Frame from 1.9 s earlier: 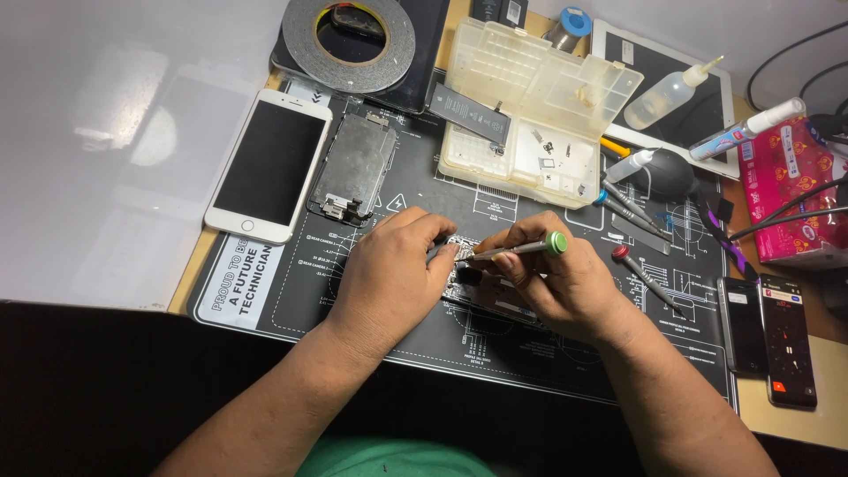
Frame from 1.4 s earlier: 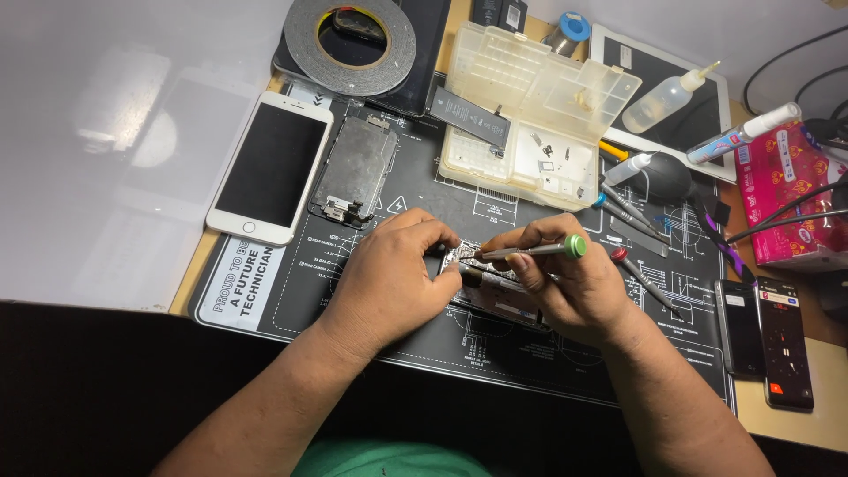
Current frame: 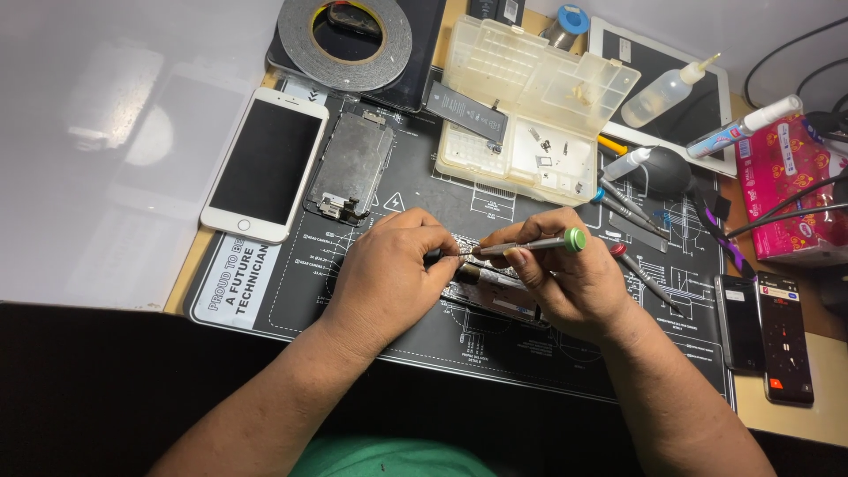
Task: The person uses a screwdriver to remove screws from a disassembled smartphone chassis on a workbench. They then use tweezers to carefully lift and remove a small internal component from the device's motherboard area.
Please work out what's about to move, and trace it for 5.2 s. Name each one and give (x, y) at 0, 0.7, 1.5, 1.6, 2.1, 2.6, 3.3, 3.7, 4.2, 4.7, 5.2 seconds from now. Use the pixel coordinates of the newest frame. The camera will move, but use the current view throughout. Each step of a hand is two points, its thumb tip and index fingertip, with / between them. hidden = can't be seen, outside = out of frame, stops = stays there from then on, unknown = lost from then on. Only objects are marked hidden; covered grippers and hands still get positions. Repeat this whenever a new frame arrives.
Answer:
green-capped precision screwdriver: (526, 246) (538, 244) (518, 247) (519, 247) (514, 249) (511, 257) (512, 254) (505, 248) (491, 242) (478, 245) (476, 245)
left hand: (446, 257)/(452, 261) (432, 249)/(449, 246) (427, 240)/(443, 238) (427, 241)/(442, 239) (429, 241)/(441, 240) stops
right hand: (510, 249)/(519, 241) (529, 246)/(537, 237) (507, 250)/(514, 243) (504, 252)/(513, 243) (500, 257)/(508, 248) (494, 264)/(498, 254) (494, 262)/(498, 253) (480, 253)/(485, 248) (477, 256)/(509, 195) (479, 242)/(474, 200) (484, 240)/(480, 198)

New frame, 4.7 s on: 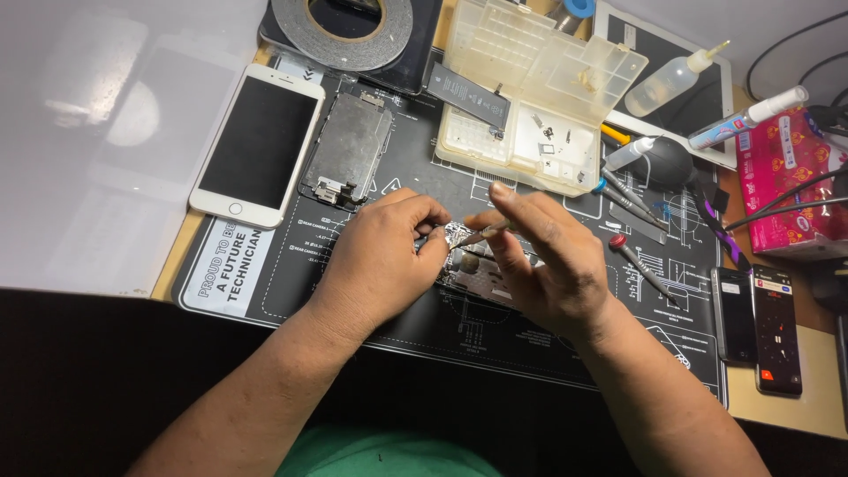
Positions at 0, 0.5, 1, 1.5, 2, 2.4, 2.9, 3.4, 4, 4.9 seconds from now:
green-capped precision screwdriver: (484, 233) (481, 234) (523, 230) (493, 298) (486, 303) (502, 299) (487, 311) (515, 292) (641, 216) (667, 220)
left hand: (435, 232)/(446, 229) (435, 231)/(445, 229) (434, 231)/(445, 226) (433, 227)/(442, 229) (432, 229)/(441, 231) (430, 227)/(439, 228) (432, 228)/(441, 230) (433, 230)/(442, 230) (495, 304)/(502, 252) (496, 301)/(502, 252)
right hand: (484, 230)/(482, 186) (489, 228)/(487, 185) (515, 238)/(582, 168) (481, 273)/(457, 272) (478, 286)/(454, 275) (483, 276)/(459, 270) (476, 290)/(453, 278) (491, 285)/(468, 261) (615, 193)/(600, 178) (668, 220)/(670, 220)

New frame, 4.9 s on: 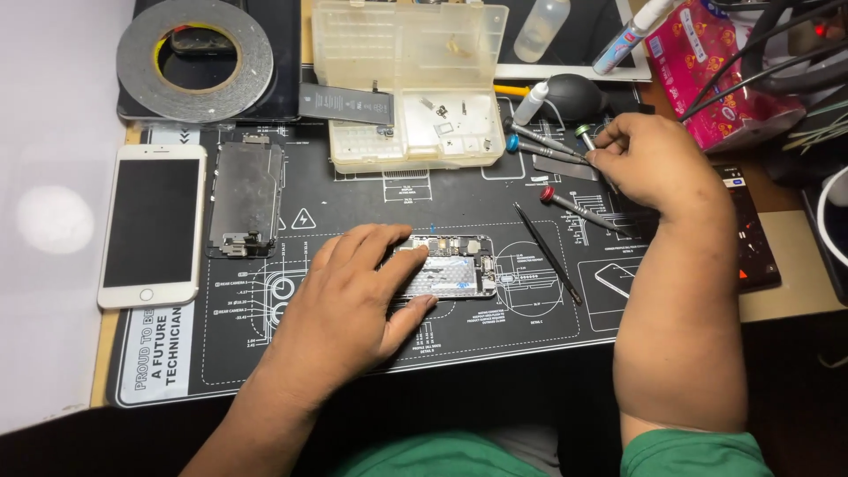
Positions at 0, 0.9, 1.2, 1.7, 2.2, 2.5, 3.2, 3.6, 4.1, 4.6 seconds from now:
red-capped precision screwdriver: (580, 212) (585, 145) (609, 89) (557, 108) (574, 97) (556, 102) (556, 106) (563, 115) (489, 214) (469, 235)
left hand: (430, 301)/(422, 251) (430, 300)/(417, 253) (430, 301)/(417, 252) (430, 302)/(417, 252) (429, 301)/(419, 250) (432, 301)/(419, 250) (427, 301)/(415, 251) (427, 301)/(414, 252) (404, 271)/(387, 245) (394, 268)/(392, 260)
right hand: (595, 156)/(599, 155) (579, 150)/(577, 158) (565, 114)/(581, 86) (523, 122)/(516, 115) (544, 107)/(540, 99) (527, 113)/(523, 105) (524, 116)/(517, 106) (527, 121)/(519, 114) (456, 239)/(441, 235) (434, 254)/(425, 252)

